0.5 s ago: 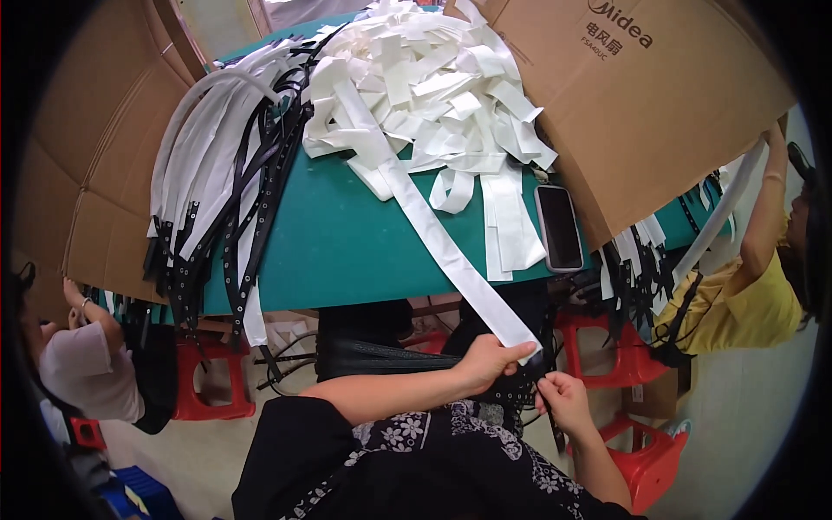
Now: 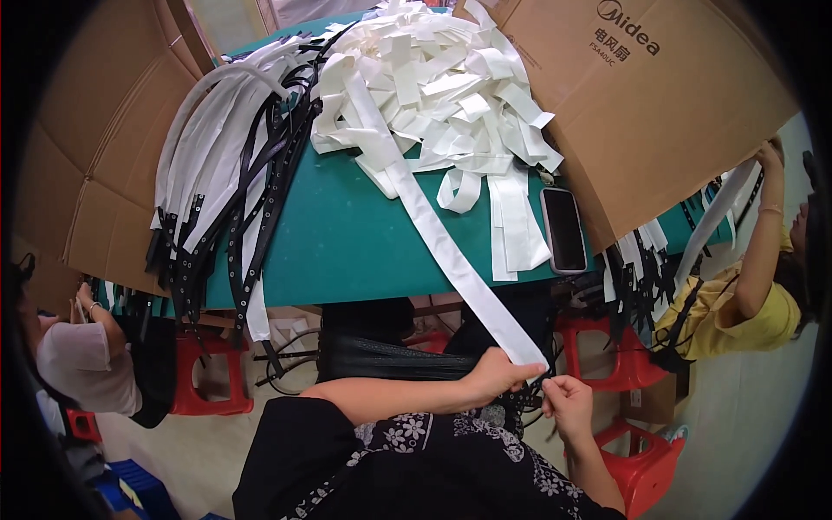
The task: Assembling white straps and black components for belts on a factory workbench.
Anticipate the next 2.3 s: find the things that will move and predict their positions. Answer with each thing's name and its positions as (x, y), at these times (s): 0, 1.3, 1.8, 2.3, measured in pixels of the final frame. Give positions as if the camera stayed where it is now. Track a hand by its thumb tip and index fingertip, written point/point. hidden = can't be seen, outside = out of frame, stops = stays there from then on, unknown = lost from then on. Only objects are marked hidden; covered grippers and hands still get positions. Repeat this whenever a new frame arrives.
long white belt sleeve: (428, 226) (370, 90) (170, 115) (178, 144)
left hand: (541, 367)/(537, 367) (371, 326)/(384, 327) (131, 204)/(141, 207) (147, 211)/(136, 203)
right hand: (548, 383)/(544, 391) outside (252, 79)/(254, 83) (285, 66)/(284, 62)

